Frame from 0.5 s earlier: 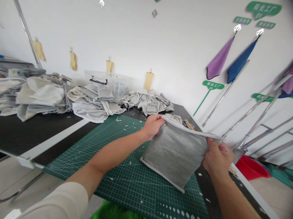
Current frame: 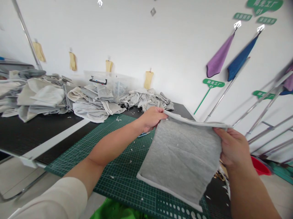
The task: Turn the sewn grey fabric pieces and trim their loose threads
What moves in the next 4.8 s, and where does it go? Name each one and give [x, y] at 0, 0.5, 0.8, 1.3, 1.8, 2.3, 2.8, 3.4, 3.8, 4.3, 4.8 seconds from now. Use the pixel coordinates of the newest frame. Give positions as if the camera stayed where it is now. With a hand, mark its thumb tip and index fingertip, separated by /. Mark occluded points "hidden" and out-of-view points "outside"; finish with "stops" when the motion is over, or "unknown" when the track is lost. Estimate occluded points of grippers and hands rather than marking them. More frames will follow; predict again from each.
sewn grey fabric piece: [182, 158] [165, 152] [166, 157] [164, 168] [162, 168] [164, 163] [161, 160] stops
left hand: [168, 118]/[170, 118] [157, 128]/[159, 128] [151, 138]/[155, 138] [140, 170]/[140, 170] [149, 162]/[154, 162] [150, 152]/[154, 149] [146, 140]/[147, 136] [148, 150]/[152, 147] [147, 147]/[147, 145] [151, 160]/[157, 158] [156, 159]/[163, 155]

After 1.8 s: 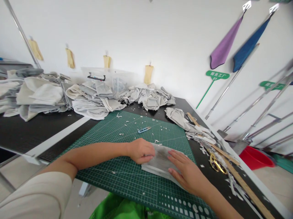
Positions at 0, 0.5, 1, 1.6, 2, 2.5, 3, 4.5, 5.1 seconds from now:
sewn grey fabric piece: [163, 163] [165, 158] [163, 156] stops
left hand: [150, 158]/[155, 157] [152, 148]/[155, 145] [147, 136]/[148, 132] [150, 146]/[153, 143] [149, 143]/[148, 140] [153, 155]/[158, 154] [158, 154]/[165, 150] [156, 141]/[160, 138] [151, 143]/[157, 141]
right hand: [172, 171]/[166, 158] [154, 172]/[146, 164] [156, 175]/[147, 166] [156, 175]/[147, 166] [157, 175]/[147, 166] [156, 174]/[147, 166] [154, 185]/[146, 165] stops

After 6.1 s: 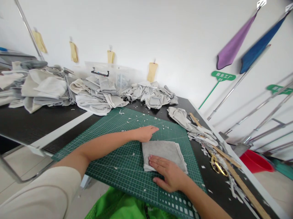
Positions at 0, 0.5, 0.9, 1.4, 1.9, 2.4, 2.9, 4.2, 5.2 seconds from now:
sewn grey fabric piece: [164, 155] [165, 155] [165, 153] [168, 141] [171, 140] [173, 138] [178, 134] hidden [174, 137]
left hand: [154, 138]/[160, 134] [154, 142]/[164, 139] [154, 140]/[159, 139] [154, 129]/[157, 126] [167, 138]/[167, 122] [169, 139]/[172, 132] [163, 152]/[164, 150] [161, 143]/[168, 131] [161, 167]/[163, 165]
right hand: [157, 183]/[149, 164] [157, 182]/[148, 164] [159, 171]/[151, 160] [179, 150]/[177, 142] [179, 141]/[182, 136] [174, 132]/[175, 131] [182, 127]/[183, 128] unknown

